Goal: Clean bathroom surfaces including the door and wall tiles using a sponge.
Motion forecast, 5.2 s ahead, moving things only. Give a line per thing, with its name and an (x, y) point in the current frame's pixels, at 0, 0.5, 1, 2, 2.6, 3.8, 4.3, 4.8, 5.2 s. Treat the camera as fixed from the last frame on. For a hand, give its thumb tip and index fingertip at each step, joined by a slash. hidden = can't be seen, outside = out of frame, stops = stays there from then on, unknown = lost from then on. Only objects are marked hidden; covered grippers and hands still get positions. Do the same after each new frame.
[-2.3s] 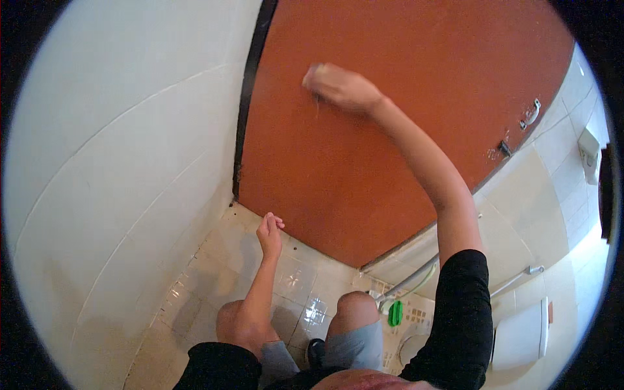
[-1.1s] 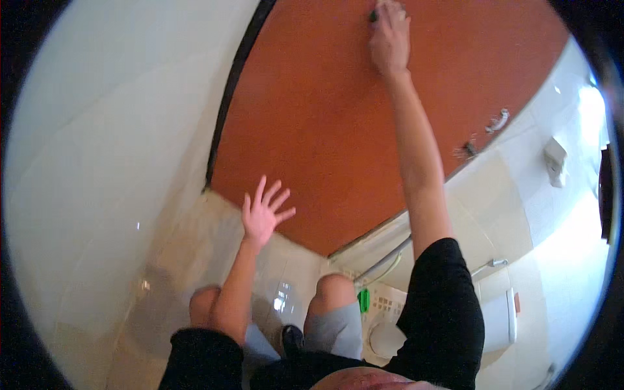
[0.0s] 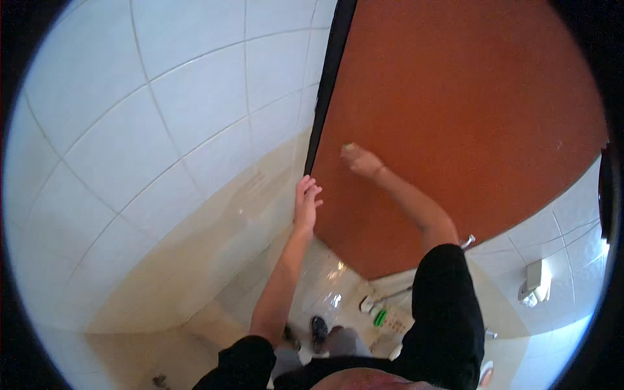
yellow and green sponge: (348, 149) outside hidden outside hidden hidden hidden hidden hidden
left hand: (312, 188)/(308, 178) (189, 202)/(187, 188) (47, 272)/(40, 254) unknown
right hand: (354, 157)/(346, 147) outside unknown

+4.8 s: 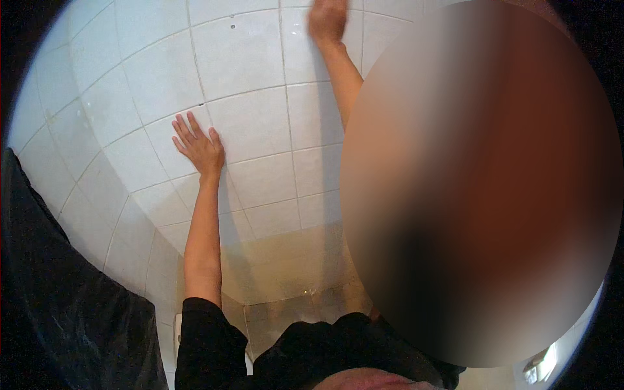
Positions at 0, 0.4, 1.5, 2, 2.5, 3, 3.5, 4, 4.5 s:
yellow and green sponge: (259, 31) (250, 49) hidden (279, 38) (252, 149) (237, 365) (233, 358) (234, 365) (224, 362)
left hand: (208, 132)/(185, 117) (206, 134)/(182, 119) (209, 175)/(188, 156) (207, 225)/(197, 216) (233, 326)/(232, 322) (198, 343)/(185, 337) (193, 328)/(187, 338) (199, 334)/(193, 335) (201, 345)/(198, 336)
right hand: (303, 3)/outside (261, 59)/(251, 48) outside (277, 59)/(270, 44) (249, 155)/(244, 145) (226, 358)/(225, 365) (220, 353)/(220, 359) (213, 357)/(216, 364) (215, 357)/(214, 362)

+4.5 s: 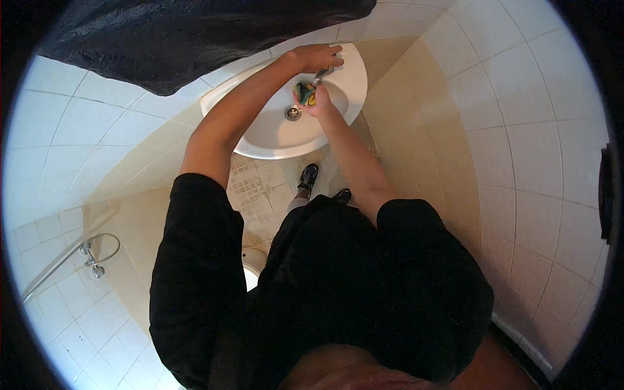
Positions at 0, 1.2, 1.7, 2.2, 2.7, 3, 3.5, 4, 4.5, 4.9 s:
yellow and green sponge: (306, 94) hidden hidden hidden (550, 41) hidden hidden (570, 92) (539, 121) (557, 194)
left hand: (328, 67)/(338, 64) (536, 141)/(544, 130) (545, 72)/(552, 57) (502, 17)/(502, 2) (492, 40)/(493, 23) (477, 46)/(477, 27) (475, 58)/(478, 37) (448, 108)/(446, 89) (383, 67)/(386, 59) (554, 140)/(574, 137)

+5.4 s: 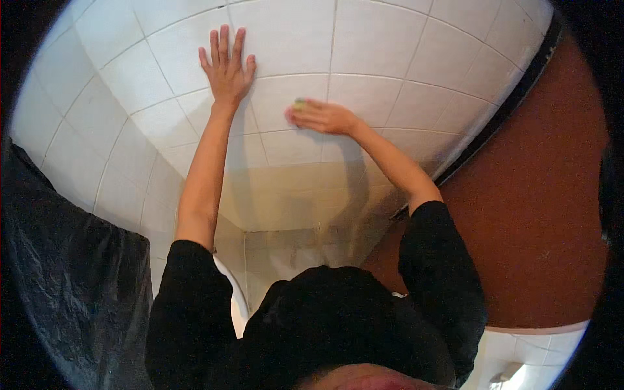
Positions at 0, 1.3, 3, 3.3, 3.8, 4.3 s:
yellow and green sponge: (298, 110) outside (346, 65) (320, 90) (409, 56) (428, 118)
left hand: (253, 55)/(243, 30) (238, 86)/(237, 40) (182, 48)/(190, 59) (223, 74)/(198, 72) (283, 134)/(255, 119) (267, 158)/(251, 150)
right hand: (316, 114)/(299, 106) (349, 7)/outside (341, 61)/(339, 48) (330, 105)/(317, 98) (386, 60)/(398, 46) (416, 121)/(420, 113)

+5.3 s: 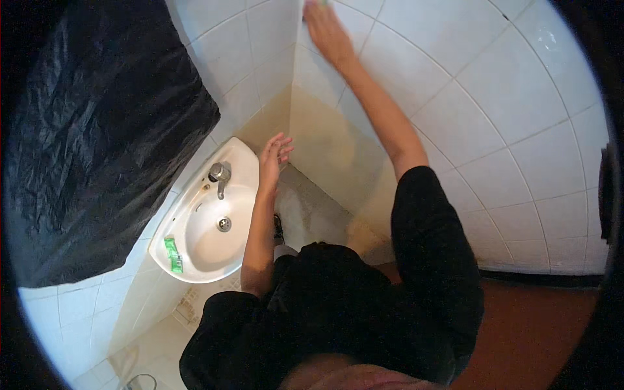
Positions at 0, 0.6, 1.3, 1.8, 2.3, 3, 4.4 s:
yellow and green sponge: (316, 8) (466, 147) (464, 212) (439, 217) (529, 231) (504, 165) hidden
left hand: (279, 139)/(286, 133) (309, 173)/(316, 172) (355, 160)/(355, 162) (428, 182)/(430, 177) (407, 146)/(407, 139) (418, 165)/(424, 146) (263, 101)/(255, 84)
right hand: (316, 22)/(314, 5) (452, 148)/(452, 133) (452, 215)/(457, 203) (452, 240)/(451, 239) (526, 229)/(536, 235) (492, 161)/(508, 156) unknown

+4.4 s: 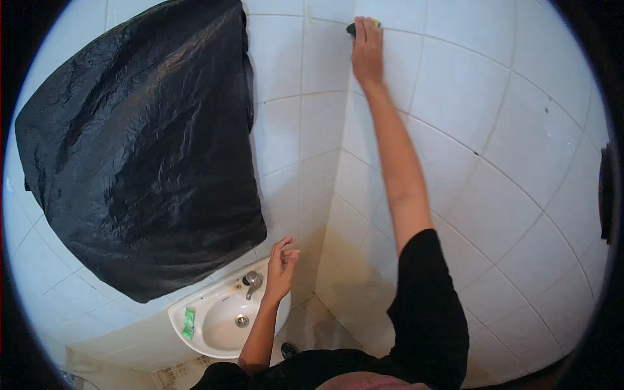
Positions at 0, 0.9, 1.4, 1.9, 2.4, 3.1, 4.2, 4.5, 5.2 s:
yellow and green sponge: (363, 28) (311, 119) (289, 163) (307, 196) (288, 238) hidden (190, 293) (177, 302) (207, 290)
left hand: (296, 257)/(292, 241) (300, 210)/(296, 192) (284, 267)/(285, 262) (281, 281)/(284, 277) (249, 294)/(252, 291) (204, 305)/(208, 300) (190, 336)/(189, 332) (174, 323)/(174, 319) (188, 318)/(185, 313)
right hand: (354, 39)/(358, 21) (278, 49)/(278, 30) (281, 176)/(279, 163) (296, 204)/(296, 193) (288, 234)/(298, 236) (232, 260)/(248, 250) (192, 295)/(196, 283) (183, 305)/(181, 296) (207, 295)/(211, 289)

